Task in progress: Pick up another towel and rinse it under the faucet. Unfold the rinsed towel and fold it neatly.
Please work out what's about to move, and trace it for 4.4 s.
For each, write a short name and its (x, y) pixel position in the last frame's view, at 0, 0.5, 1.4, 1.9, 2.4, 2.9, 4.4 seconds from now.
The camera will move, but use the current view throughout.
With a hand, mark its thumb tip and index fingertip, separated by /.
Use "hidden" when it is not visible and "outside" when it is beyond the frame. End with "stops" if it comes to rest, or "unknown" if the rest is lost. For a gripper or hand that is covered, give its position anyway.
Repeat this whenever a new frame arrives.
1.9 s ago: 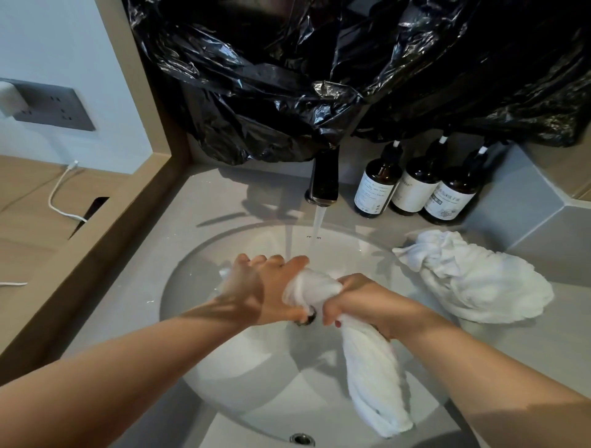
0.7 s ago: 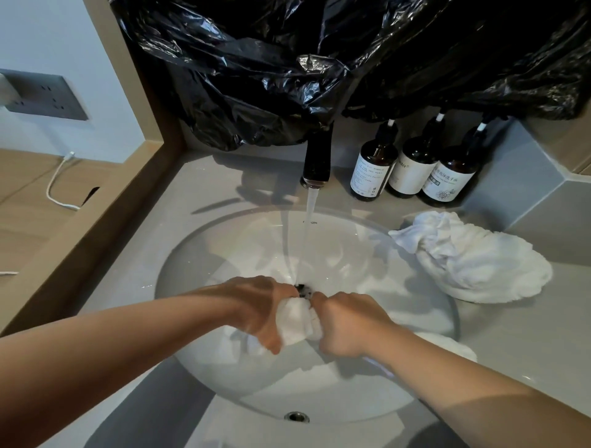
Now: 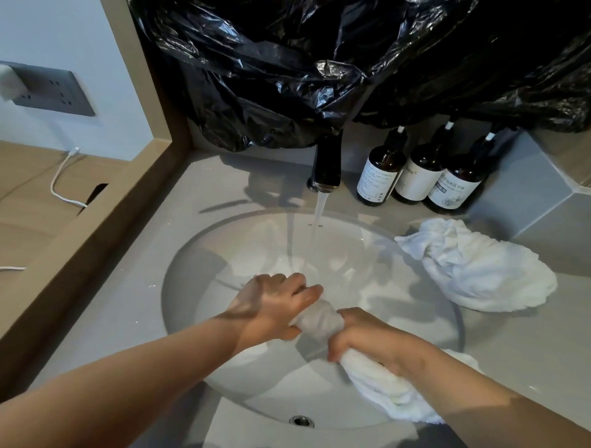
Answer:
white towel: (362, 369) (302, 328) (354, 369) (362, 363) (302, 326) (363, 379) (350, 321)
left hand: (283, 347)/(310, 295) (296, 332)/(305, 315) (294, 293)/(304, 275) (305, 310)/(325, 263) (287, 343)/(277, 331) (312, 353)/(298, 343) (290, 258)/(284, 258)
right hand: (329, 358)/(317, 344) (322, 390)/(313, 301) (322, 353)/(311, 333) (328, 345)/(306, 341) (303, 362)/(305, 308) (323, 336)/(320, 291) (340, 324)/(337, 309)

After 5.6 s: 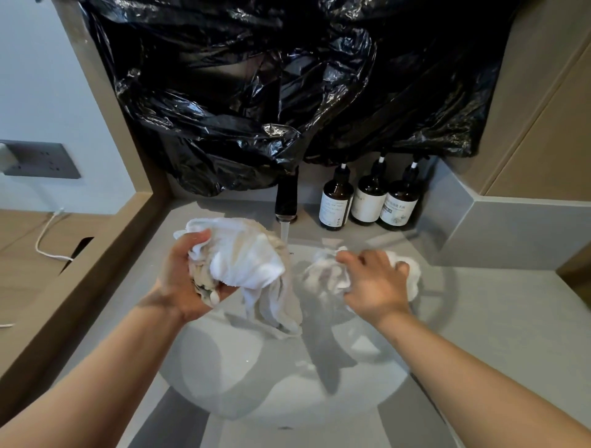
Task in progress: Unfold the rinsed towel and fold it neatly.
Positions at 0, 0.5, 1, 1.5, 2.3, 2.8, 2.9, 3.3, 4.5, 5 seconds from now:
white towel: (249, 263) (234, 268) (348, 226) (425, 248) (349, 260) (382, 235) (381, 239) (376, 226) (492, 162) (432, 128)
white towel: (346, 275) (253, 368) stops
left hand: (212, 229)/(237, 234) (204, 232)/(216, 235) (248, 105)/(310, 135) (361, 172)/(337, 188) (370, 126)/(397, 150) (323, 80)/(342, 100) (356, 72)/(351, 94) (370, 9)/(363, 33) outside outside
right hand: (346, 282)/(337, 250) (258, 297)/(255, 263) (376, 174)/(367, 178) (452, 133)/(430, 149) (395, 128)/(394, 165) (500, 100)/(479, 114) (487, 85)/(475, 105) (460, 100)/(511, 64) outside outside

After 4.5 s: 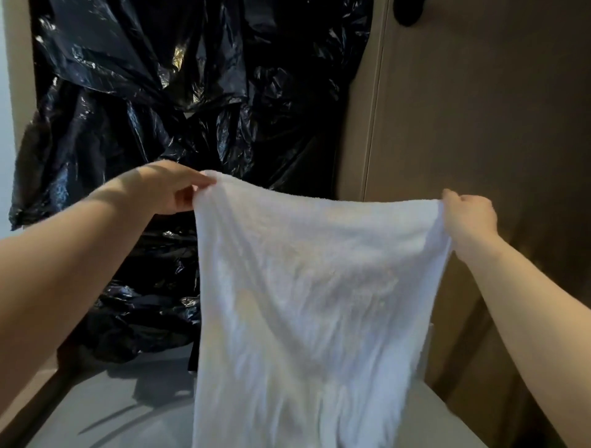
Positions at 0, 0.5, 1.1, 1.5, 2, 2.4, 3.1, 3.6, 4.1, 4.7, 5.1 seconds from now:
white towel: (309, 319) (283, 299) (288, 295) (270, 292) (259, 304) (277, 338) (254, 335) (291, 342) (347, 321) (445, 313) (431, 425)
left hand: (217, 185)/(212, 184) (182, 157)/(172, 157) (189, 165)/(188, 148) (175, 174)/(164, 169) (170, 176)/(174, 184) (261, 199)/(259, 203) (268, 219)/(278, 219) (283, 222)/(294, 223) (296, 226)/(307, 231) (394, 220)/(402, 220) (375, 344)/(385, 350)
right hand: (447, 190)/(438, 210) (400, 213)/(407, 212) (405, 198)/(408, 196) (374, 197)/(378, 198) (359, 199)/(355, 200) (287, 200)/(291, 201) (289, 224)/(279, 200) (317, 298)/(311, 287) (376, 241)/(386, 246) (486, 228)/(496, 231) (463, 398)/(472, 391)

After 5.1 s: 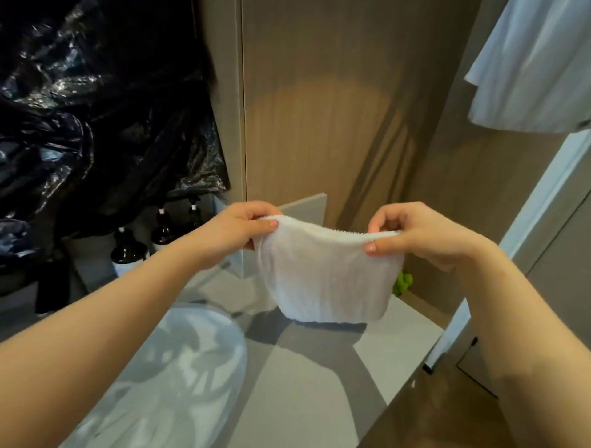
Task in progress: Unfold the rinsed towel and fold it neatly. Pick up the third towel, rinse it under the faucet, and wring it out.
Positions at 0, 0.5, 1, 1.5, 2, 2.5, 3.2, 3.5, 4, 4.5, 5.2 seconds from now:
white towel: (328, 275) (326, 308) (320, 333) (294, 305) (320, 286) stops
white towel: (80, 415) (80, 415) (80, 415) (80, 415) (80, 415) (80, 415) (109, 407) (109, 378) (86, 403) (82, 402) (22, 384)
left hand: (276, 223)/(287, 226) (303, 234)/(308, 232) (309, 277)/(299, 281) (289, 278)/(284, 268) (214, 319)/(202, 315) (91, 423)/(84, 422) (88, 370)/(94, 375) (75, 345)/(108, 350) (64, 364)/(83, 366) (56, 363)/(71, 361) outside/(33, 349)
right hand: (360, 249)/(367, 241) (362, 252)/(367, 253) (345, 280)/(352, 259) (305, 270)/(302, 264) (219, 297)/(214, 287) (121, 405)/(119, 394) (114, 361)/(112, 376) (120, 332)/(110, 345) (86, 373)/(101, 364) (94, 352)/(117, 344) (69, 361)/(65, 356)

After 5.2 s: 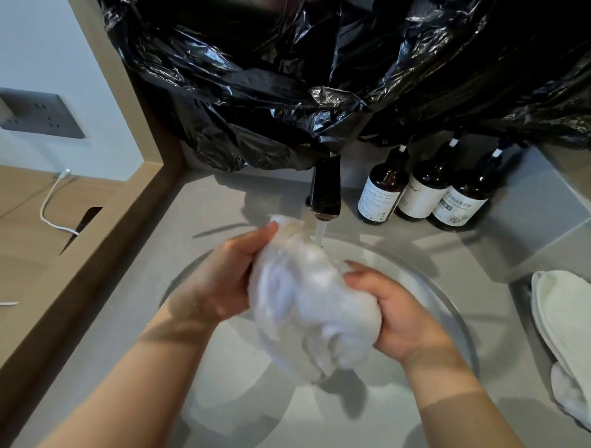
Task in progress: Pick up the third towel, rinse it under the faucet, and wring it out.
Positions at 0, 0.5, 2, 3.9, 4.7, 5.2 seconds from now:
white towel: (309, 300) (318, 300) (313, 315) (318, 280) (297, 286) (313, 298)
left hand: (277, 227)/(304, 245) (273, 222)/(294, 237) (299, 255)/(308, 245) (297, 258)/(310, 258) (291, 245)/(318, 262) (314, 253)/(317, 268)
right hand: (334, 287)/(332, 278) (366, 245)/(385, 249) (321, 264)/(322, 241) (344, 247)/(336, 259) (286, 253)/(301, 249) (327, 262)/(306, 278)

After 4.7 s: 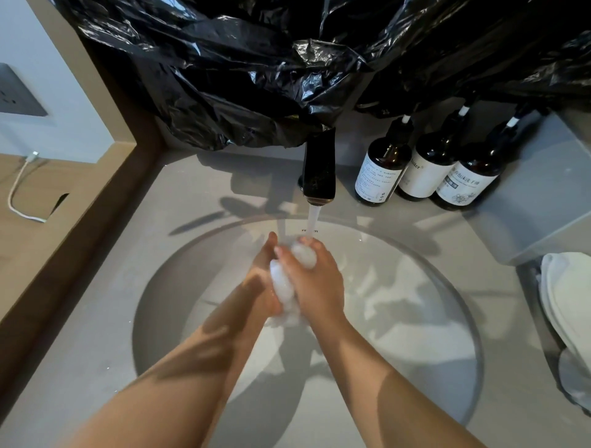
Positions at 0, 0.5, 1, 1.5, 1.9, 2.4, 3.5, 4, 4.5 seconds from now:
white towel: (289, 277) (307, 289) (290, 299) (305, 293) (299, 298) (293, 302) (298, 301) (294, 304) (293, 289)
left hand: (283, 231)/(312, 248) (308, 240)/(311, 256) (292, 239)/(297, 249) (285, 239)/(290, 228) (285, 233)/(294, 257) (307, 224)/(312, 240) (301, 254)/(299, 249) (298, 267)/(293, 225) (286, 218)/(295, 223)
right hand: (276, 242)/(293, 236) (322, 249)/(299, 266) (313, 258)/(315, 256) (322, 253)/(325, 262) (315, 254)/(318, 242) (307, 254)/(303, 225) (304, 228)/(315, 222) (302, 231)/(309, 244) (303, 266)/(316, 266)

